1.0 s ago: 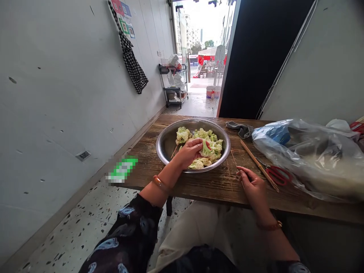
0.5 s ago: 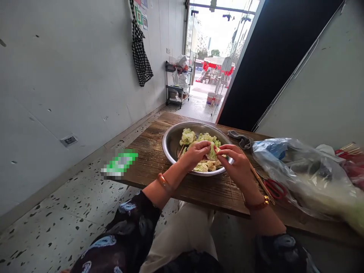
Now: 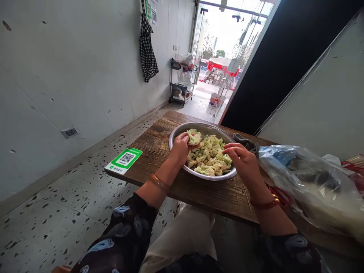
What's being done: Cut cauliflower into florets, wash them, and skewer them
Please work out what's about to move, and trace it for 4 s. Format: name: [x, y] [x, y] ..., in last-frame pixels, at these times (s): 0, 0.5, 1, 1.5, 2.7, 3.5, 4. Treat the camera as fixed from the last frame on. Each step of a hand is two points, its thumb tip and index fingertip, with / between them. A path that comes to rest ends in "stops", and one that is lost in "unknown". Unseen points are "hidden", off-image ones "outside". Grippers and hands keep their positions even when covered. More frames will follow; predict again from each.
pale green cauliflower floret: [194, 137] [196, 142] [202, 148] [203, 149] [208, 151] [224, 149] [222, 152]
thin bamboo skewer: hidden hidden hidden hidden [250, 166] [233, 162] [228, 164]
left hand: [191, 135]/[194, 136] [196, 138]/[199, 139] [205, 141]/[201, 142] [204, 144]/[205, 146] [213, 146]/[208, 145] [225, 150]/[223, 147] [224, 150]/[222, 148]
right hand: [228, 150]/[223, 155] [217, 154]/[214, 151] [238, 171]/[238, 167] [244, 178]/[242, 176] [247, 175]/[244, 166] [237, 170]/[231, 162] [233, 174]/[226, 165]

